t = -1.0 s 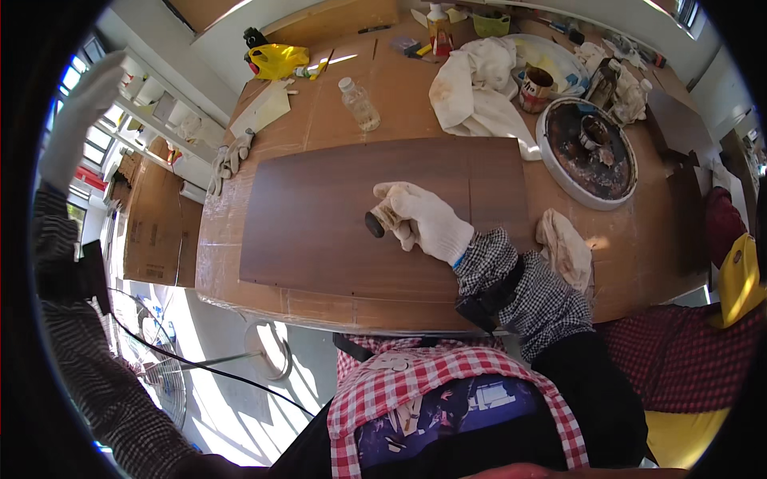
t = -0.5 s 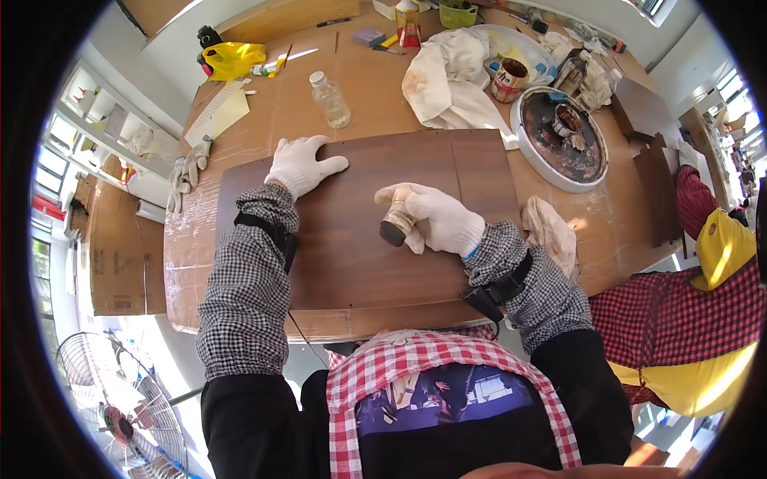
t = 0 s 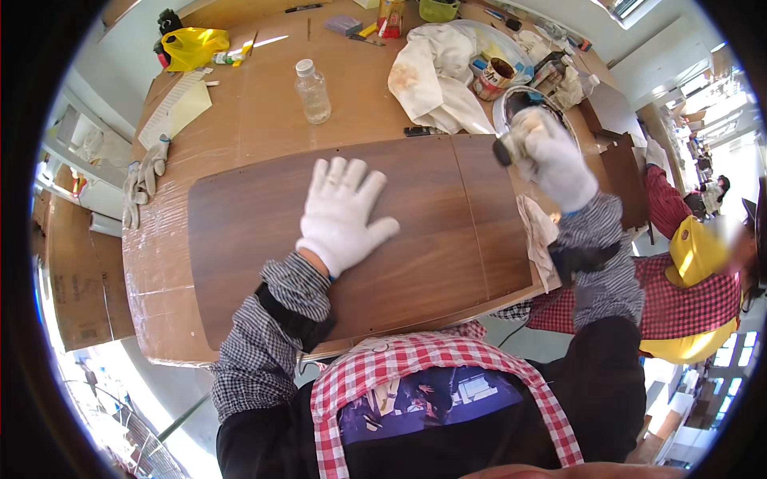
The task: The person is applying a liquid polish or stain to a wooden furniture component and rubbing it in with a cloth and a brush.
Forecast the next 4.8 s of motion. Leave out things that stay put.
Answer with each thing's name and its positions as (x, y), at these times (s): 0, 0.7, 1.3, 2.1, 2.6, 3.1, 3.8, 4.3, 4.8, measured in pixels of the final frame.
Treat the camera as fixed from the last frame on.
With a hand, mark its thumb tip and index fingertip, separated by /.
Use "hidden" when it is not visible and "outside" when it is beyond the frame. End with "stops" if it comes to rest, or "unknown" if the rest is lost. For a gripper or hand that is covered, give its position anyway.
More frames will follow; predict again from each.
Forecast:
small round dark-tipped stain applicator: (508, 148) (506, 118) (405, 128) (473, 119) (275, 145) (339, 114) (449, 80) (319, 137) (198, 166)
dark brown wooden panel: (363, 242) (365, 235) (346, 238) stops
left hand: (388, 221)/(376, 179) (431, 259)/(433, 218) (433, 259)/(433, 220) (432, 256)/(432, 218) (439, 260)/(437, 225) (444, 252)/(445, 214) (439, 252)/(440, 213) (442, 251)/(443, 215) (423, 202)/(454, 184)
right hand: (525, 136)/(507, 122) (505, 116)/(504, 113) (404, 124)/(401, 116) (475, 121)/(471, 113) (269, 143)/(273, 137) (518, 118)/(516, 108) (453, 82)/(445, 73) (317, 131)/(314, 127) (189, 166)/(193, 158)

